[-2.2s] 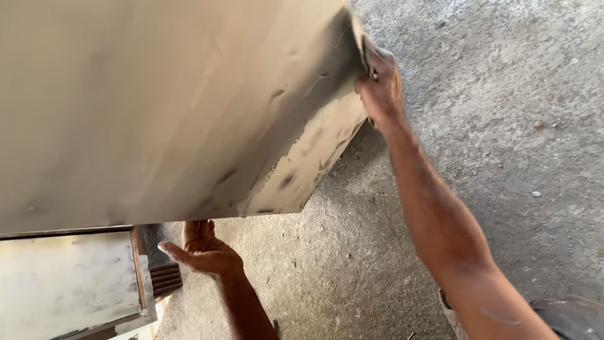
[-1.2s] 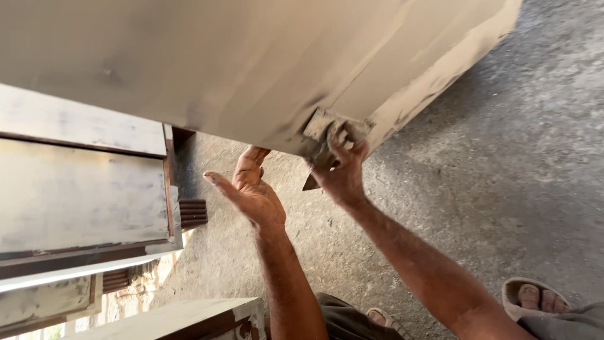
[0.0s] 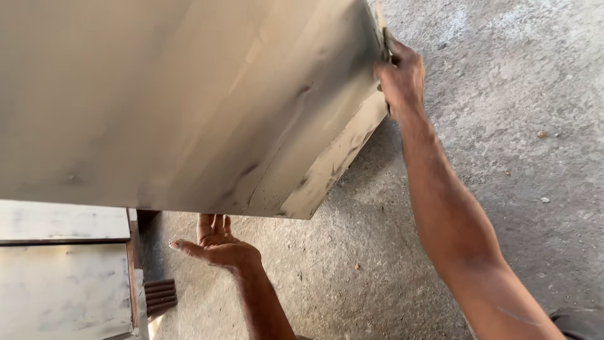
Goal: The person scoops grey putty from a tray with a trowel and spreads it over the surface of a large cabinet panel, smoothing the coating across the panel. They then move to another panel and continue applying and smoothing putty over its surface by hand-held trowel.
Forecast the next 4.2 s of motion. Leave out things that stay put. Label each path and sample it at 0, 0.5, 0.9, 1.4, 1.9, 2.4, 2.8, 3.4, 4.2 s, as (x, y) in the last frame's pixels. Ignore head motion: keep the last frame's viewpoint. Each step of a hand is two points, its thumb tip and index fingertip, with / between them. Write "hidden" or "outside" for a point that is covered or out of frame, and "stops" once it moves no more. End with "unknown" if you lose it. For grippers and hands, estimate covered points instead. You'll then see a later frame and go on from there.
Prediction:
wide putty knife with handle: (381, 33) (320, 118) (272, 203) (369, 166) (382, 79) (357, 116) (321, 172) (291, 221) (394, 80)
flat rectangular metal scraper: hidden hidden hidden hidden hidden hidden (304, 214) (279, 241) hidden
left hand: (178, 247)/(204, 200) (180, 246)/(214, 207) (177, 257)/(217, 209) (177, 257)/(209, 205) (188, 257)/(219, 212) (197, 249)/(223, 217) (196, 254)/(230, 214) (198, 264)/(232, 217) (206, 250)/(228, 209)
right hand: (379, 75)/(388, 39) (330, 152)/(329, 120) (282, 232)/(273, 207) (362, 190)/(371, 164) (383, 112)/(385, 83) (347, 145)/(353, 134) (303, 199)/(326, 183) (266, 244)/(286, 223) (386, 107)/(396, 78)

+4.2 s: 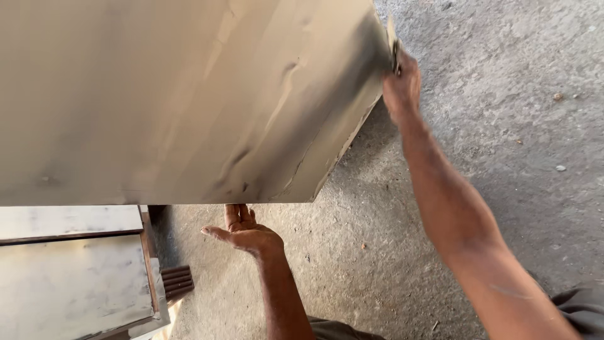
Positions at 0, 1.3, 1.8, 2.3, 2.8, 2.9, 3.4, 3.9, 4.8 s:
wide putty knife with handle: (394, 47) (361, 173) (405, 100) (380, 72) (356, 139) (382, 113) (391, 77) (367, 104) (328, 174)
left hand: (207, 234)/(228, 193) (206, 236)/(230, 197) (229, 236)/(240, 207) (222, 242)/(241, 205) (229, 241)/(243, 205) (229, 242)/(241, 207) (231, 241)/(238, 208) (233, 231)/(243, 208) (224, 237)/(249, 208)
right hand: (387, 77)/(396, 45) (370, 210)/(361, 182) (383, 129)/(395, 107) (363, 105)/(381, 80) (357, 160)/(359, 131) (384, 137)/(379, 115) (397, 111)/(391, 81) (366, 134)/(356, 112) (312, 187)/(314, 165)

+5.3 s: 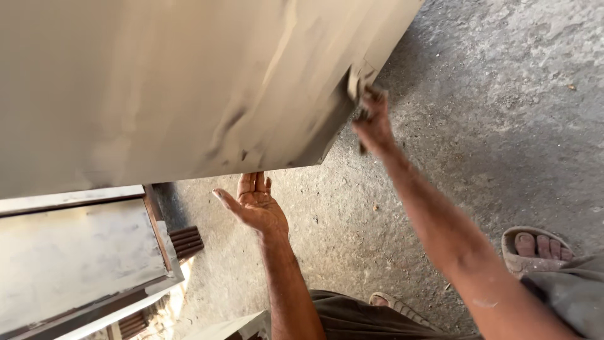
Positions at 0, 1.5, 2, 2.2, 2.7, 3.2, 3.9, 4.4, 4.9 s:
wide putty knife with handle: (360, 83) (289, 185) (436, 3) outside (354, 87) (319, 152) (299, 199) (488, 13) outside
flat rectangular metal scraper: hidden hidden hidden hidden hidden (320, 190) (387, 114) (448, 43) hidden
left hand: (218, 197)/(247, 166) (225, 211)/(252, 168) (217, 200)/(232, 159) (217, 197)/(233, 159) (217, 195)/(236, 162) (217, 200)/(240, 165) (219, 207)/(240, 168) (207, 210)/(219, 168) (23, 231)/(78, 186)
right hand: (354, 123)/(350, 86) (273, 205)/(279, 183) (424, 48)/(443, 1) (414, 18)/outside (355, 117)/(344, 82) (307, 173)/(304, 150) (306, 215)/(297, 195) (475, 13)/(478, 11) outside

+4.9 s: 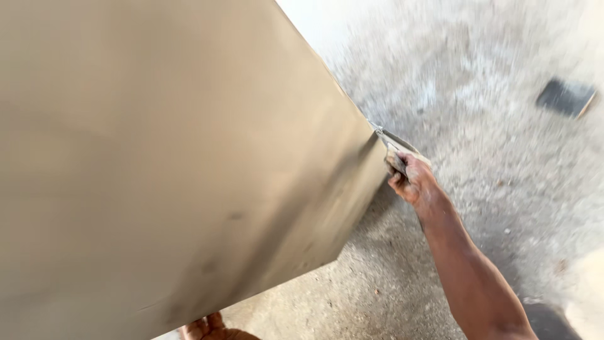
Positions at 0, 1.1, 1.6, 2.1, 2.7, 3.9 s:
wide putty knife with handle: (398, 149) hidden hidden hidden outside hidden

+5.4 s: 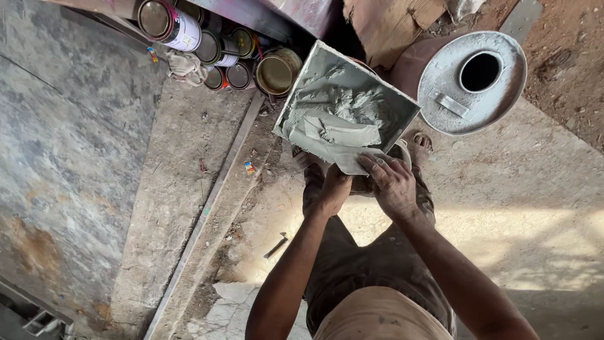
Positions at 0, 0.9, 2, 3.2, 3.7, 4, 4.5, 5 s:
wide putty knife with handle: (340, 137) (352, 145) (328, 138) (335, 109) (342, 122) (353, 149) (326, 151) (348, 138)
flat rectangular metal scraper: (356, 160) (372, 142) (366, 116) (406, 131) (382, 148) (364, 125) (378, 118) (396, 155)
left hand: (356, 164)/(360, 160) (364, 172)/(367, 181) (346, 166)/(350, 170) (332, 136)/(313, 114) (339, 155)/(321, 124) (345, 172)/(340, 141) (333, 188)/(341, 176) (341, 157)/(340, 147)
right hand: (374, 173)/(361, 156) (371, 153)/(368, 133) (378, 134)/(378, 120) (418, 149)/(421, 142) (396, 162)/(377, 149) (379, 134)/(360, 123) (387, 115)/(390, 112) (409, 152)/(406, 154)

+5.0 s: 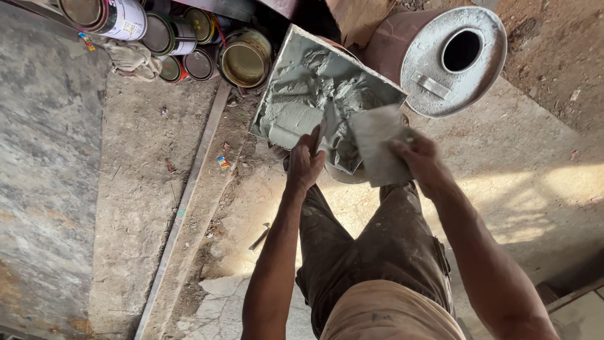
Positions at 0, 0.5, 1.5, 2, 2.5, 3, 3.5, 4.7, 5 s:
wide putty knife with handle: (327, 127) (328, 138) (284, 192) (286, 188) (287, 193) (286, 196) (290, 202) (326, 136) (315, 128)
flat rectangular metal scraper: (380, 144) (353, 109) (367, 78) (307, 130) (380, 112) (310, 121) (367, 129) (332, 134) (370, 136)
left hand: (321, 148)/(319, 137) (319, 160)/(316, 124) (289, 216)/(276, 198) (294, 212)/(281, 194) (300, 212)/(287, 195) (299, 216)/(285, 197) (302, 219)/(290, 200) (337, 175)/(346, 179) (326, 157)/(329, 158)
right hand: (394, 141)/(390, 142) (366, 125)/(351, 113) (365, 76)/(368, 81) (320, 146)/(300, 129) (372, 116)/(372, 109) (304, 123)/(303, 113) (354, 135)/(351, 132) (350, 144)/(336, 132) (391, 146)/(385, 137)

